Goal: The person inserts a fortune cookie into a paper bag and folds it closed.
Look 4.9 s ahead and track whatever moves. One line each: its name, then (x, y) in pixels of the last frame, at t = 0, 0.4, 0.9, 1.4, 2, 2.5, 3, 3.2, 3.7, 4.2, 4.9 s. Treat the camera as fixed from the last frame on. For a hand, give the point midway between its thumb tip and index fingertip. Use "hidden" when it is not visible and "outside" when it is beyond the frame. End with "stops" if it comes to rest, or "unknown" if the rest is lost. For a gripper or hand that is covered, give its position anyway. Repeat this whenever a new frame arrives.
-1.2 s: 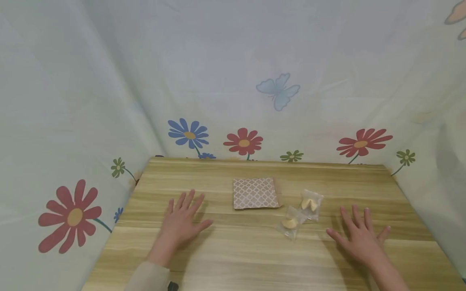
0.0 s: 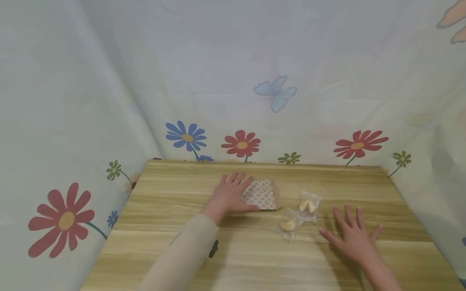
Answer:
left hand: (251, 191) (257, 190) (261, 191) (260, 194) (261, 193) (260, 193) (255, 196) (254, 197) (253, 199) stops
right hand: (321, 216) (321, 216) (322, 216) (322, 217) (316, 215) (308, 210) (296, 211) (293, 213) (288, 217) (282, 219) (286, 211)

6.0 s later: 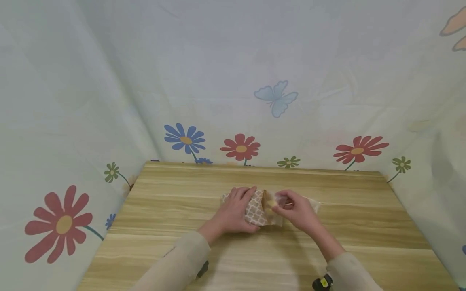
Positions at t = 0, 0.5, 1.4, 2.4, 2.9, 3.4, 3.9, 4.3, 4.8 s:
right hand: (269, 200) (264, 200) (265, 194) (270, 201) (267, 198) (270, 199) (273, 202) (273, 202) (285, 197)

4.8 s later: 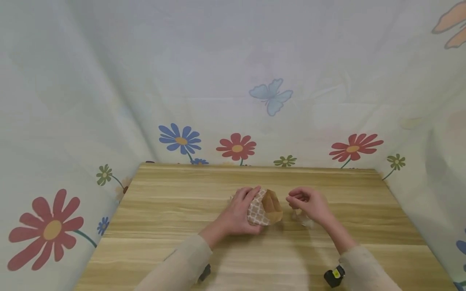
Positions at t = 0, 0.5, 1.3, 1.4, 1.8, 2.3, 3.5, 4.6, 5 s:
wrapped fortune cookie: (303, 213) (303, 213) (304, 210) (303, 209) (300, 211) (295, 211) (291, 199) (272, 201) (271, 201)
right hand: (282, 196) (308, 196) (305, 204) (303, 204) (298, 205) (293, 206) (293, 193) (277, 195) (273, 195)

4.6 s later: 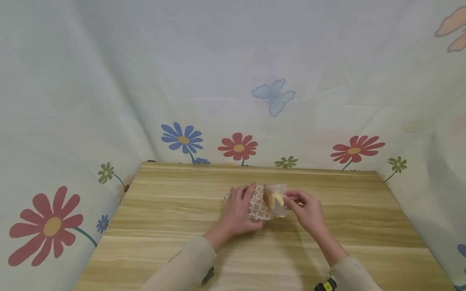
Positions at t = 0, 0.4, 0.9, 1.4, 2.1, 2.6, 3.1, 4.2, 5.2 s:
patterned paper bag: (256, 205) (258, 205) (259, 205) (260, 205) (260, 205) (264, 208) (267, 215) (265, 220) (263, 220)
right hand: (278, 195) (274, 195) (268, 197) (270, 203) (280, 194) (276, 196) (278, 194) (280, 199) (270, 203)

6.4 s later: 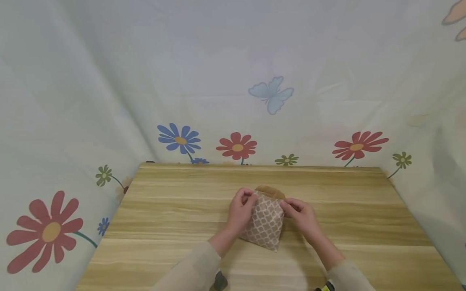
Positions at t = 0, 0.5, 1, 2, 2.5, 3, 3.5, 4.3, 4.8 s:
patterned paper bag: (264, 219) (265, 221) (267, 224) (267, 221) (268, 220) (268, 222) (268, 222) (267, 228) (266, 230)
left hand: (252, 193) (257, 199) (256, 200) (257, 203) (257, 201) (259, 203) (257, 202) (251, 209) (251, 210)
right hand: (274, 201) (274, 199) (274, 198) (272, 201) (273, 201) (274, 201) (267, 203) (270, 209) (273, 213)

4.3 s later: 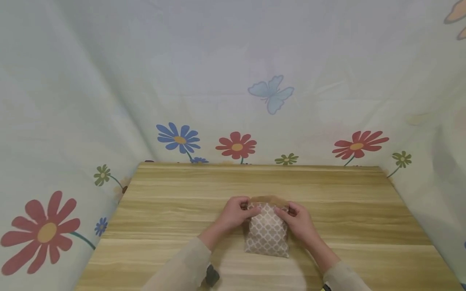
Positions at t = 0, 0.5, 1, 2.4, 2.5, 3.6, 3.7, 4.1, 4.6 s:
left hand: (251, 209) (251, 210) (253, 209) (247, 199) stops

